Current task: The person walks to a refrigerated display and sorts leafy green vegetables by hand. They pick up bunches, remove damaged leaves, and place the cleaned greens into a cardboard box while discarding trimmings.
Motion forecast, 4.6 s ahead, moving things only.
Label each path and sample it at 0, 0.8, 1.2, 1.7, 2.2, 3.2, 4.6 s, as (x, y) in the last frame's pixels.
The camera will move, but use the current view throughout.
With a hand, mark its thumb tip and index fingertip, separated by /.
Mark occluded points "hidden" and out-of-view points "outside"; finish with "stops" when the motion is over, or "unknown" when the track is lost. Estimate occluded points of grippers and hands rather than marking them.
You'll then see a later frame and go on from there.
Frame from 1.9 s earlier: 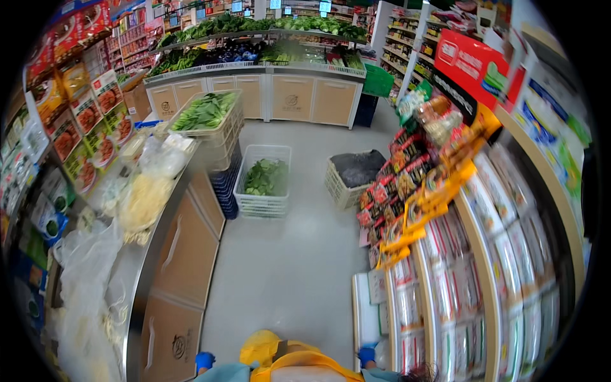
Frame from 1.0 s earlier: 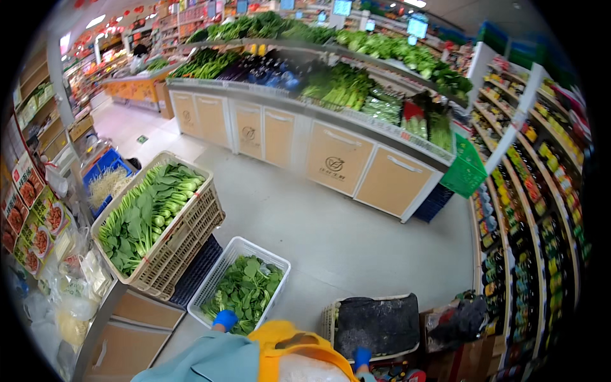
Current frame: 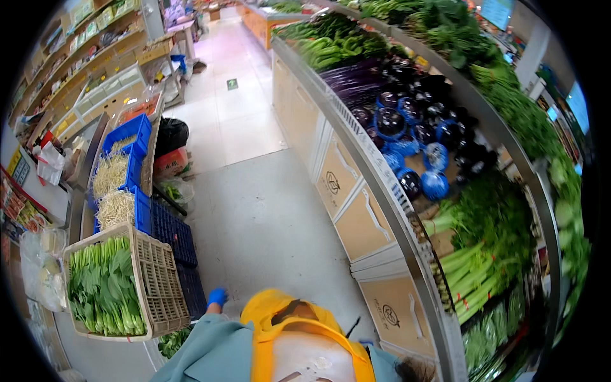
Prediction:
left hand: (228, 297)/(228, 295) (248, 95)/(248, 98) (200, 137)/(199, 140) (229, 59)/(229, 61) (211, 70)/(211, 72) (232, 43)/(231, 46) (260, 13)/(262, 13)
right hand: (354, 342)/(356, 342) (300, 102)/(299, 104) (268, 58)/(266, 60) (264, 44)/(264, 45) (272, 33)/(271, 35) (267, 30)/(267, 31) (274, 17)/(275, 18)

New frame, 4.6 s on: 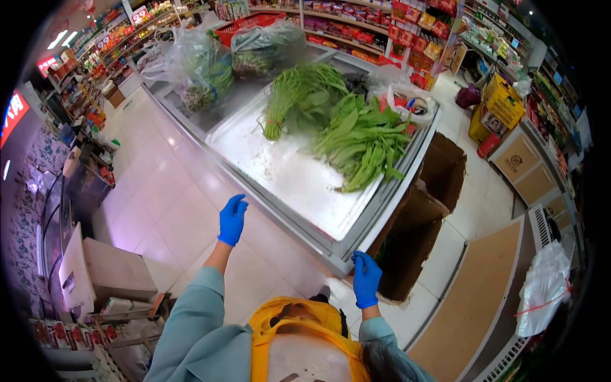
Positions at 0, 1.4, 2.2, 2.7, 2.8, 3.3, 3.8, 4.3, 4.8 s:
bunch of dark broad-leaf greens: (310, 113) (311, 108) (265, 95) (272, 113) (279, 123) (304, 155) (325, 150) (321, 132) (322, 137)
left hand: (243, 204)/(244, 196) (293, 120)/(296, 101) (265, 110)/(278, 116) (274, 115)/(288, 120) (282, 119)/(296, 125) (310, 145)/(325, 138) (315, 142)/(329, 141) (326, 130)/(335, 126) (316, 118)/(328, 121)
right hand: (360, 259)/(357, 254) (317, 171)/(322, 163) (266, 132)/(279, 122) (271, 158)/(282, 142) (281, 162)/(291, 148) (328, 167)/(331, 157) (339, 173)/(340, 164) (337, 153)/(345, 149) (346, 165)/(346, 161)

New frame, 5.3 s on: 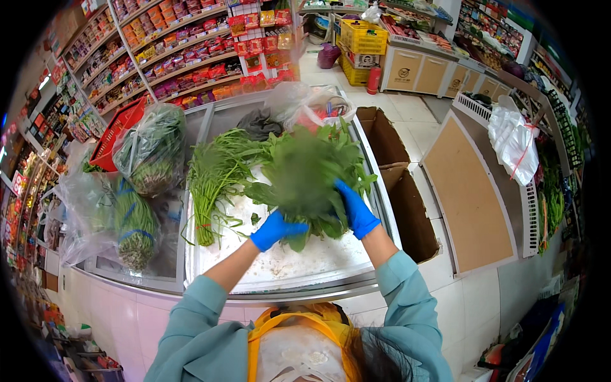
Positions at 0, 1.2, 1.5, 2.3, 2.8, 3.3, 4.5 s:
bunch of dark broad-leaf greens: (305, 186) (416, 192) (414, 205) (403, 190) (406, 192) (401, 204) (392, 213)
left hand: (301, 224)/(299, 201) (403, 205)/(405, 198) (400, 222)/(399, 215) (405, 195)/(405, 193) (413, 205)/(406, 208) (411, 213)/(405, 213) (394, 215)/(396, 213)
right hand: (339, 178)/(325, 179) (429, 227)/(434, 208) (434, 235)/(434, 222) (440, 188)/(436, 186) (436, 213)/(428, 209) (422, 202)/(416, 201) (416, 222)/(406, 215)

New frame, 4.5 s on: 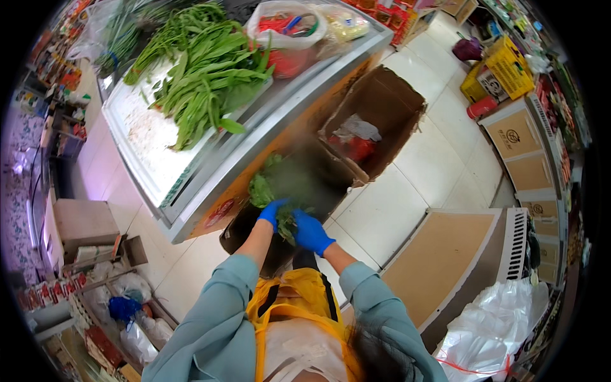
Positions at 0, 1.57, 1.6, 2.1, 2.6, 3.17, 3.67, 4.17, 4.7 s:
bunch of dark broad-leaf greens: (284, 194) (278, 213) (277, 213) (276, 216) (272, 215) (268, 207) (270, 207) (276, 196) (277, 202)
left hand: (284, 198)/(294, 201) (273, 218)/(279, 212) (272, 218)/(278, 212) (270, 215)/(269, 213) (269, 217)/(275, 215) (268, 219)/(271, 216) (272, 220)/(269, 222) (284, 214)/(285, 212) (270, 223)/(272, 223)
right hand: (291, 231)/(292, 214) (280, 208)/(276, 208) (279, 209)/(276, 208) (279, 210)/(277, 206) (274, 212)/(269, 209) (271, 222)/(265, 213) (270, 209)/(268, 202) (279, 195)/(275, 197) (284, 203)/(286, 190)

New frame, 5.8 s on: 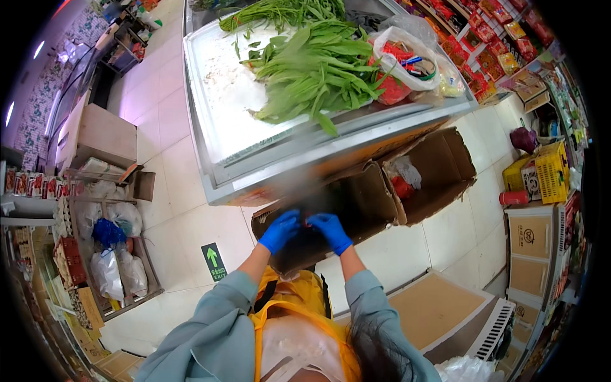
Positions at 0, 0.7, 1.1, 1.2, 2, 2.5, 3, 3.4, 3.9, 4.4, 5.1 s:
banded bunch of long-stemmed water spinach: (267, 12) (267, 12) (267, 12) (267, 12) (267, 12) outside (271, 8) outside (248, 16) outside outside
small red rubber band: (307, 224) (303, 230) (281, 256) (312, 243) hidden hidden hidden hidden hidden hidden hidden
left hand: (294, 222)/(297, 216) (292, 237)/(306, 220) (280, 237)/(293, 231) (262, 223)/(279, 221) (226, 21)/(229, 16) (240, 24)/(249, 10) (218, 44)/(227, 21) (230, 38)/(239, 22) (237, 39)/(248, 40) (234, 17)/(250, 15) (239, 23)/(252, 14)
right hand: (308, 223)/(307, 225) (308, 227)/(307, 225) (295, 255)/(293, 249) (310, 246)/(307, 244) (391, 54)/(399, 61) (228, 53)/(246, 52) (246, 33)/(259, 28) (242, 31)/(258, 24) (245, 34)/(255, 41) (224, 44)/(235, 44) (245, 21)/(250, 18)

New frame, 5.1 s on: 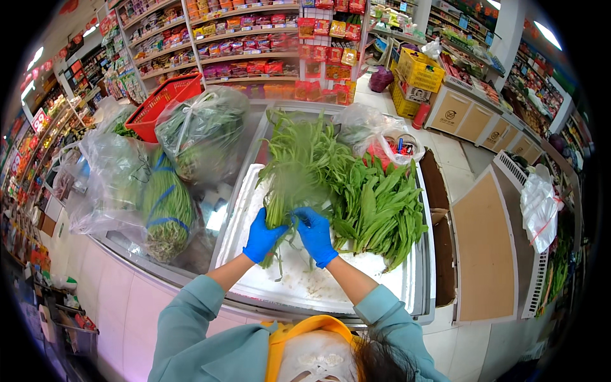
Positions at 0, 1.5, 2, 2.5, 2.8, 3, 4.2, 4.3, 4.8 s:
banded bunch of long-stemmed water spinach: (291, 181) (314, 207) (293, 199) (286, 206) (293, 205) (292, 210) (300, 210) (301, 210) (286, 200)
left hand: (284, 227)/(277, 209) (297, 254)/(286, 227) (281, 232)/(281, 218) (274, 239)/(277, 232) (279, 252)/(279, 234) (279, 254)/(277, 235) (291, 259)/(280, 241) (295, 261)/(283, 243) (289, 245)/(287, 229)
right hand: (296, 220)/(295, 214) (388, 201)/(386, 202) (425, 235)/(428, 229) (298, 203)/(304, 197) (356, 169)/(356, 173) (374, 173)/(369, 177) (326, 212)/(331, 210) (314, 220)/(320, 215) (443, 234)/(445, 234)

